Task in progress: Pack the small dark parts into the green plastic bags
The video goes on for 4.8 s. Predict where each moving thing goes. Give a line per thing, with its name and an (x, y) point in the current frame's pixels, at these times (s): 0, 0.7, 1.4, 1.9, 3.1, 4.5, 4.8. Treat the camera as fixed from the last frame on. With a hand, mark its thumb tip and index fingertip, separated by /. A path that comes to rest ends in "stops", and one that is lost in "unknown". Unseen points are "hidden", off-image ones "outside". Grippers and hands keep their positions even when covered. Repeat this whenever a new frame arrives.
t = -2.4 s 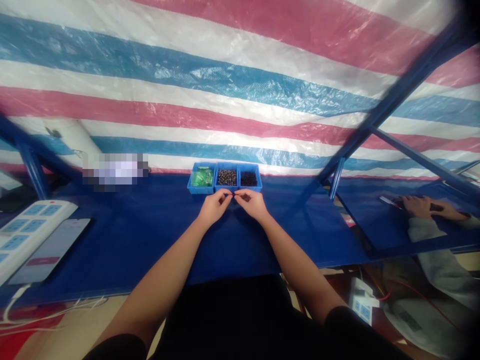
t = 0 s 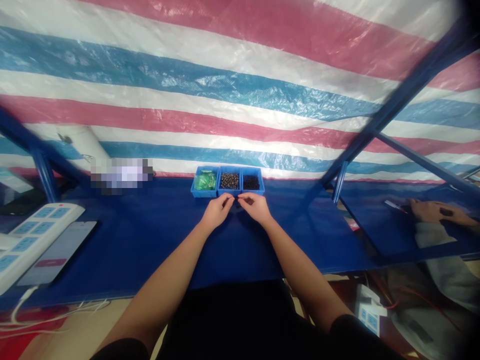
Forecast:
small dark part: (237, 198) (251, 187) hidden hidden hidden hidden hidden
right hand: (240, 201)/(238, 198) (252, 191)/(253, 183) (245, 207)/(239, 204) (243, 210)/(239, 209) (240, 210)/(239, 208) (238, 202)/(237, 197) (237, 202)/(236, 198)

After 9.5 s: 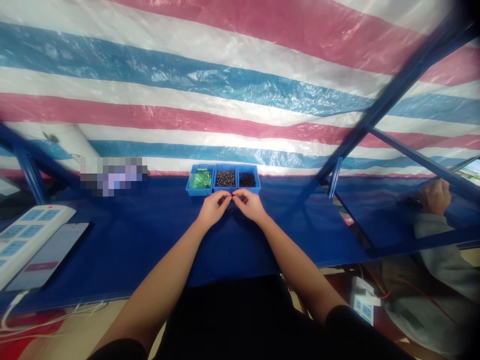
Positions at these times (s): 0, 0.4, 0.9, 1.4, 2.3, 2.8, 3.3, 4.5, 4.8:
small dark part: (232, 196) (233, 197) (232, 197) (233, 197) (232, 197) (232, 196) (231, 195) (232, 196) (240, 189)
right hand: (236, 198)/(234, 196) (236, 198)/(234, 198) (235, 199)/(234, 194) (237, 199)/(235, 199) (235, 199)/(234, 194) (236, 198)/(233, 195) (236, 198)/(233, 192) (235, 198)/(233, 194) (241, 191)/(241, 188)

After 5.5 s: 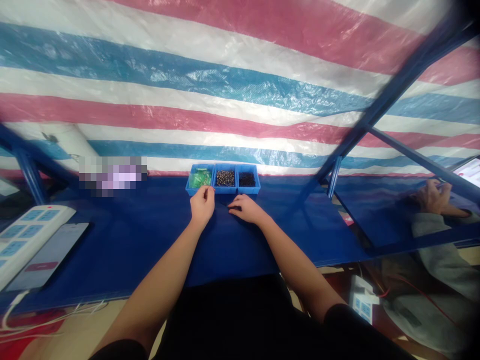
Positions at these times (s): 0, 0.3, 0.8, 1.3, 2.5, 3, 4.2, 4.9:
small dark part: (228, 208) (230, 199) stops
left hand: (211, 190)/(214, 191) (229, 200)/(230, 199) stops
right hand: (230, 212)/(228, 210) (233, 202)/(231, 201) (236, 200)/(237, 201) (237, 200)/(234, 200) stops

